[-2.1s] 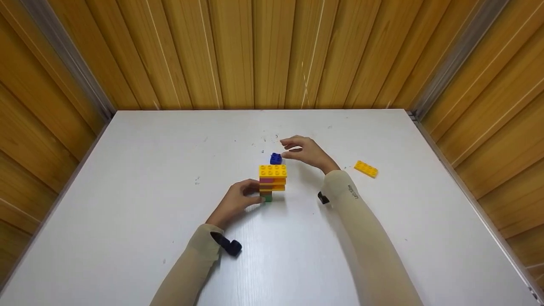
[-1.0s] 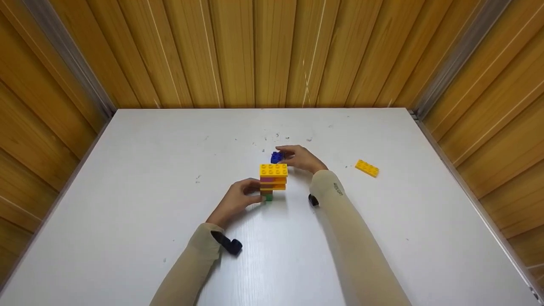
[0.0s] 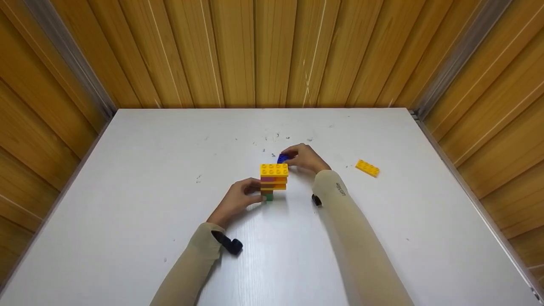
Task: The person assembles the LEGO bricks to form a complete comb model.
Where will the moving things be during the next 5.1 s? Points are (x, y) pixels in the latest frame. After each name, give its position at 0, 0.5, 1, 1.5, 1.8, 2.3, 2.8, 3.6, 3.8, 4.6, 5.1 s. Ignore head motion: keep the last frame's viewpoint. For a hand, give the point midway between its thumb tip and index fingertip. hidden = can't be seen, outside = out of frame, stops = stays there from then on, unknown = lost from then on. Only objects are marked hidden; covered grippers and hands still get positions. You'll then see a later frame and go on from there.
blue square LEGO brick: (283, 158) (289, 157) (291, 156) (292, 153) (291, 151) (286, 150) (280, 154) (271, 162) (270, 164) stops
right hand: (287, 161) (292, 160) (295, 157) (296, 154) (294, 153) (290, 152) (284, 156) (276, 165) (275, 166) (273, 169) (272, 169)

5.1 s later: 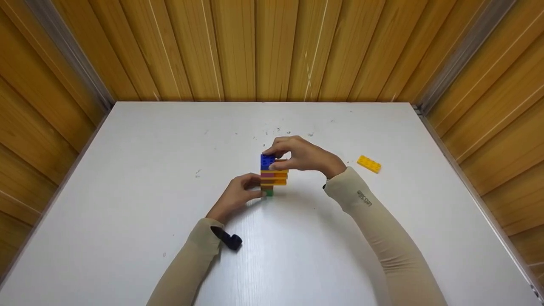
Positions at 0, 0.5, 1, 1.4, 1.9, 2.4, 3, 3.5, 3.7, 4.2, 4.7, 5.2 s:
right hand: (272, 165) (272, 166) (272, 165) (277, 163) (298, 160) (317, 157) (342, 155) (356, 157) (362, 159) (370, 161) (370, 165) (368, 168)

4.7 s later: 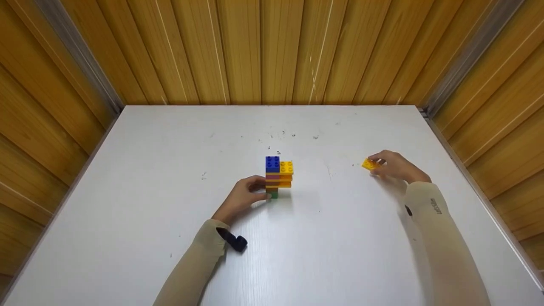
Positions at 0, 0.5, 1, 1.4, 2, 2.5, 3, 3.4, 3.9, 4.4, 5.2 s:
flat yellow LEGO plate: (374, 167) (369, 168) (364, 169) (356, 170) (343, 165) (331, 163) (320, 162) (315, 160) (306, 158) (297, 156) (286, 159)
right hand: (376, 168) (373, 171) (366, 171) (360, 172) (345, 169) (333, 166) (323, 166) (316, 164) (308, 162) (299, 161) (287, 162)

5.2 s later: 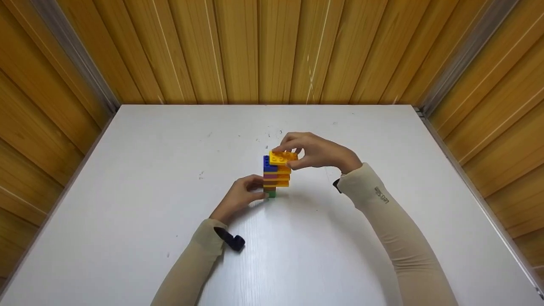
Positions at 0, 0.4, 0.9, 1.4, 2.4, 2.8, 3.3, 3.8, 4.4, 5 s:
blue square LEGO brick: (269, 166) (269, 166) (269, 166) (269, 166) (269, 166) (269, 166) (269, 166) (271, 166) (275, 151) (280, 136)
flat yellow LEGO plate: (283, 158) (279, 159) (277, 159) (277, 159) (277, 160) (278, 159) (278, 158) (278, 157) (281, 144) (286, 131)
multicolored LEGO comb assembly: (275, 179) (274, 180) (274, 180) (274, 180) (275, 180) (275, 180) (275, 179) (276, 177) (277, 170) (281, 161)
left hand: (272, 191) (273, 191) (273, 191) (273, 191) (272, 192) (273, 191) (273, 190) (273, 188) (276, 183) (280, 176)
right hand: (285, 161) (280, 163) (278, 164) (278, 164) (278, 165) (279, 164) (279, 163) (282, 162) (292, 150) (298, 154)

